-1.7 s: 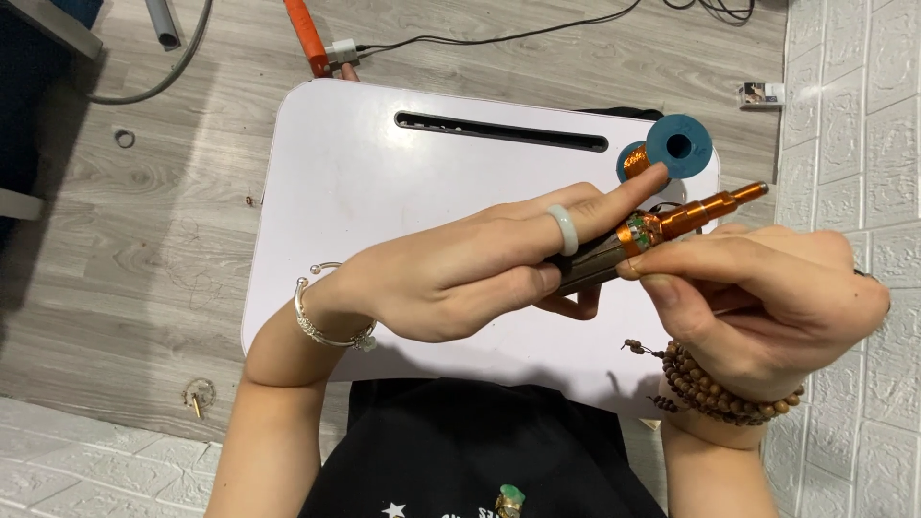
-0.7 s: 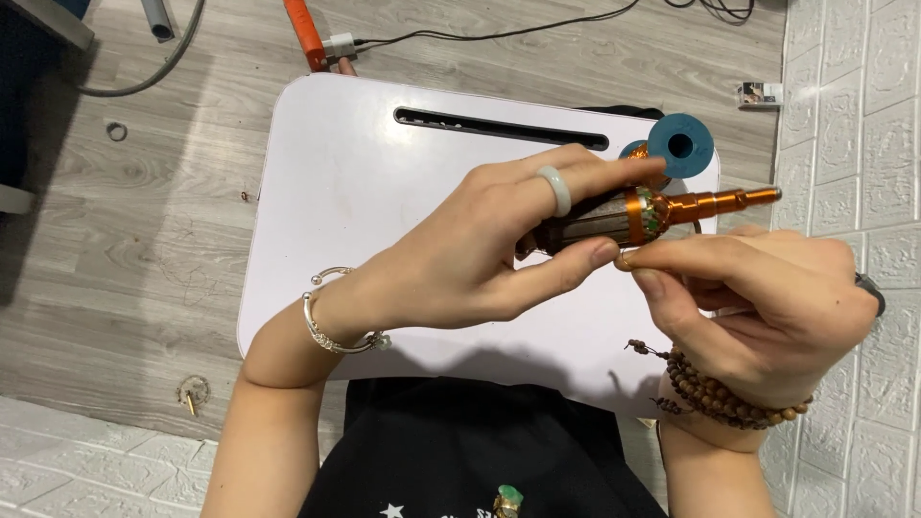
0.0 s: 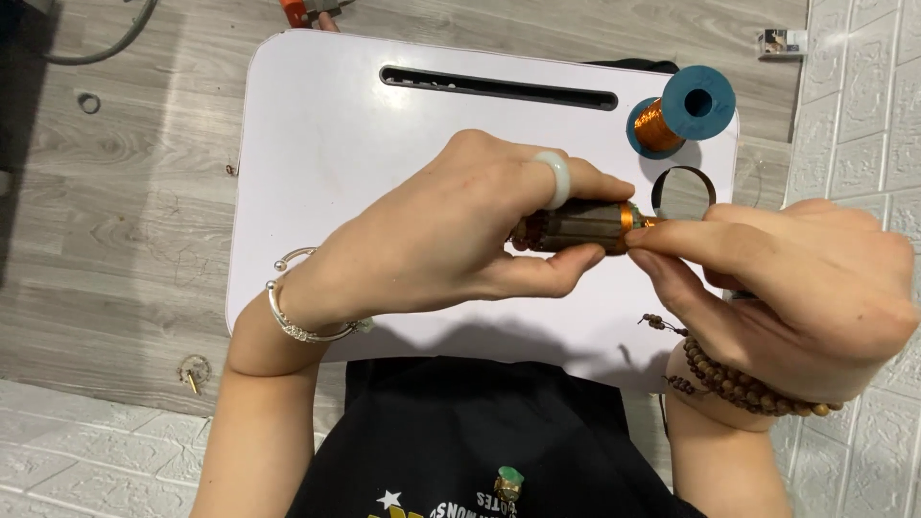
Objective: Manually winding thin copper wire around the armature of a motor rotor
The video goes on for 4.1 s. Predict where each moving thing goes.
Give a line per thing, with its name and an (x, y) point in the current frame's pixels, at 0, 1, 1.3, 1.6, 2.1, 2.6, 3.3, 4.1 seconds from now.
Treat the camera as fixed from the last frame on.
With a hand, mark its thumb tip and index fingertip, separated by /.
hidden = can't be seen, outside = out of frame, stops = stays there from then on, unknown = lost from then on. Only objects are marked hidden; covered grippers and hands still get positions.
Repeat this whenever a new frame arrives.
motor rotor with copper-wrapped shaft: (616, 227) (615, 304) (627, 319) (611, 180) (598, 126) (591, 159) (580, 129) (608, 167)
thin copper wire strand: hidden hidden (608, 254) (601, 224) (589, 172) (591, 177) (594, 183) hidden
left hand: (589, 266)/(617, 204) (564, 341)/(622, 281) (583, 329)/(648, 291) (575, 222)/(600, 132) (576, 177)/(598, 78) (566, 202)/(580, 130) (564, 168)/(576, 98) (585, 212)/(593, 125)
right hand: (627, 248)/(646, 239) (629, 259)/(638, 245) (622, 242)/(626, 242) (605, 201)/(632, 144) (596, 185)/(604, 185) (607, 167)/(608, 170) (616, 179)/(625, 185) (617, 177)/(620, 135)

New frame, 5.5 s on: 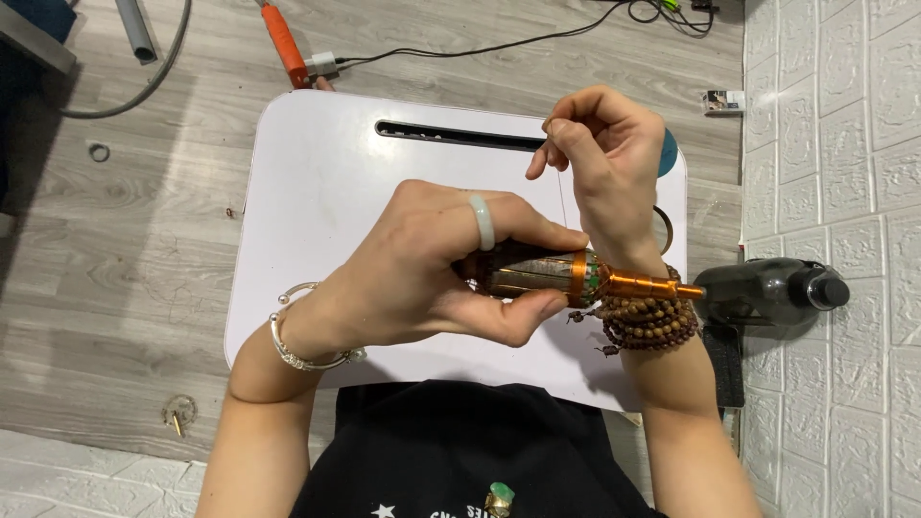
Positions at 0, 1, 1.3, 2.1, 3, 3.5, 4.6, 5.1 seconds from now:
motor rotor with copper-wrapped shaft: (576, 278) (561, 357) (567, 378) (563, 422) (535, 226) (554, 254) (397, 237) (482, 256)
thin copper wire strand: (561, 194) (545, 223) (552, 233) (552, 246) hidden hidden (573, 221) (521, 193)
left hand: (550, 316)/(567, 257) (525, 387)/(560, 334) (527, 413)/(570, 358) (537, 448)/(570, 426) (521, 259)/(535, 197) (538, 286)/(545, 243) (373, 267)/(411, 196) (474, 282)/(477, 207)
right hand: (555, 127)/(550, 129) (552, 106)/(548, 106) (557, 101)/(553, 99) (554, 95)/(553, 96) (704, 175)/(747, 136) (542, 208)/(552, 177) (589, 231)/(577, 224) (538, 193)/(544, 188)

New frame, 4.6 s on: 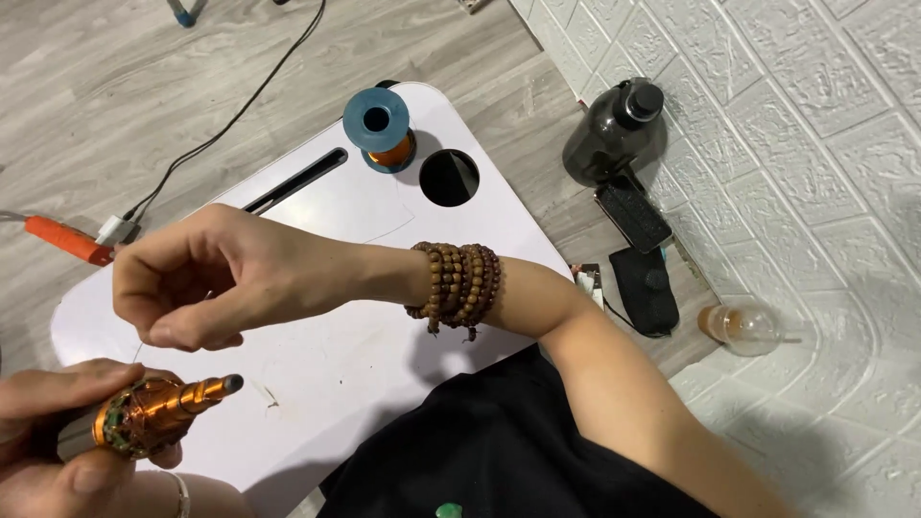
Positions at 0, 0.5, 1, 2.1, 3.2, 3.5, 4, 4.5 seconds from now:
motor rotor with copper-wrapped shaft: (127, 417) (140, 414) (133, 409) outside outside outside outside outside
thin copper wire strand: (138, 351) (129, 333) (189, 287) (206, 255) (166, 338) (162, 387) (211, 382) (215, 379)
left hand: (111, 468)/(118, 369) (123, 458)/(114, 369) (135, 447)/(112, 372) outside outside outside outside outside
right hand: (166, 344)/(164, 339) (155, 315)/(150, 310) (190, 248)/(179, 241) (239, 160)/(232, 166) (255, 181)/(259, 188) (285, 193)/(288, 199) (353, 201)/(355, 205) (367, 197)/(374, 202)

